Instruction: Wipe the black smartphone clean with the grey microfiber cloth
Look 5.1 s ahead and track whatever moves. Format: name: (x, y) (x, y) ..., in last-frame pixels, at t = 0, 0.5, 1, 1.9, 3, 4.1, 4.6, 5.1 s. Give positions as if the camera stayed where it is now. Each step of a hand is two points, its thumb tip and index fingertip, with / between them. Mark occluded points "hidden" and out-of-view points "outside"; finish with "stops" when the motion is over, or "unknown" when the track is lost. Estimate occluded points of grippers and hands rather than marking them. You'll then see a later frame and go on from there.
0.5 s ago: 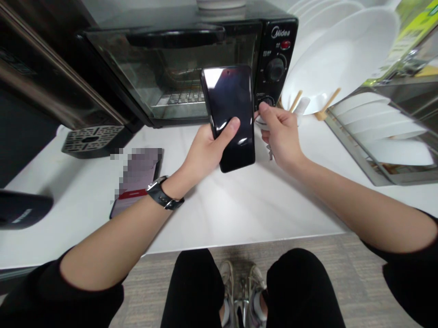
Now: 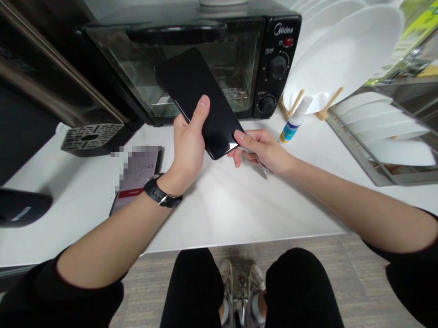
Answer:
black smartphone: (201, 103) (206, 97) (229, 140) (237, 152) stops
grey microfiber cloth: (259, 162) (260, 175) (269, 138) (270, 180) (272, 182) (240, 178) (243, 227) (250, 232)
right hand: (234, 131)/(233, 159) (223, 160)/(226, 162) (265, 120)/(263, 144) (273, 171)/(271, 172) (281, 164)/(277, 169) (267, 160)/(250, 158) (271, 248)/(258, 241) (284, 260)/(271, 252)

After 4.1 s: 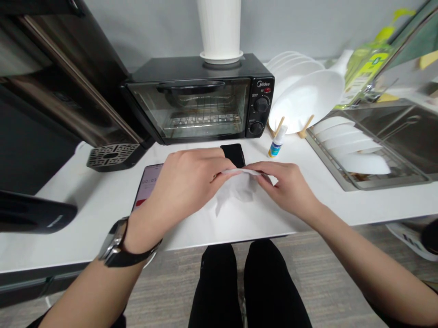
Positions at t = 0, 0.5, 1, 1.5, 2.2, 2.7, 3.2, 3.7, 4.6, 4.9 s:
grey microfiber cloth: (237, 187) (240, 227) (245, 231) (237, 229) (249, 205) (253, 202) (245, 205) stops
small white spray bottle with blue label: (277, 143) (277, 143) (277, 143) (277, 143) (277, 143) (275, 145) (260, 159) stops
left hand: (239, 172)/(231, 174) (227, 251)/(223, 250) (227, 253)/(227, 254) (216, 228)/(213, 226) (235, 253)/(251, 214) (247, 261)/(262, 218) (123, 196)/(128, 181) (146, 196)/(137, 171) (147, 198)/(141, 172) (146, 197)/(142, 172)
right hand: (256, 173)/(243, 171) (262, 242)/(252, 237) (271, 250)/(262, 245) (248, 212)/(259, 217) (287, 194)/(282, 188) (265, 155)/(270, 146) (274, 147)/(273, 139) (264, 137)/(257, 138) stops

